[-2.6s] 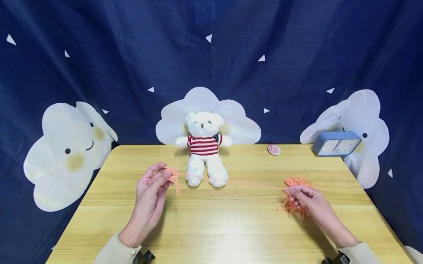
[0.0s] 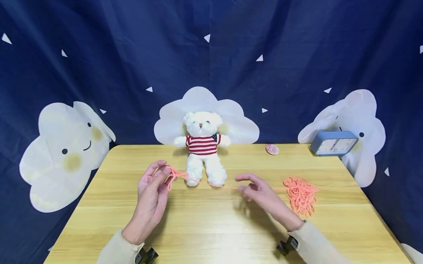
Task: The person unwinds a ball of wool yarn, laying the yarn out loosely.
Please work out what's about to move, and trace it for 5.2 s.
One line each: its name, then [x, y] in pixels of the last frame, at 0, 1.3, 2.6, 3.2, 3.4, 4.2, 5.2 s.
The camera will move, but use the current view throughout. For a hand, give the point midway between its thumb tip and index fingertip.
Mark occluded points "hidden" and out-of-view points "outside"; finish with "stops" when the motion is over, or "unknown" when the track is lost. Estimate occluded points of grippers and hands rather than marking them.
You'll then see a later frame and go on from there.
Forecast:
left hand: [166, 167] [160, 167] [154, 168] [157, 168] [158, 168] [160, 167] [167, 167]
right hand: [238, 185] [274, 179] [323, 182] [323, 181] [316, 174] [227, 193] [282, 184]

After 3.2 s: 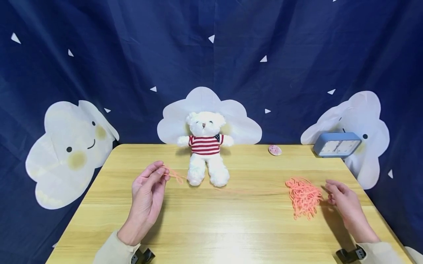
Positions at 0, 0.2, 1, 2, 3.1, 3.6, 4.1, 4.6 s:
left hand: [161, 167] [162, 166] [164, 166] [171, 166] [193, 183] [210, 189] [222, 189] [226, 188]
right hand: [325, 182] [318, 175] [230, 193] [285, 184] [331, 176] [326, 183] [319, 188] [265, 195]

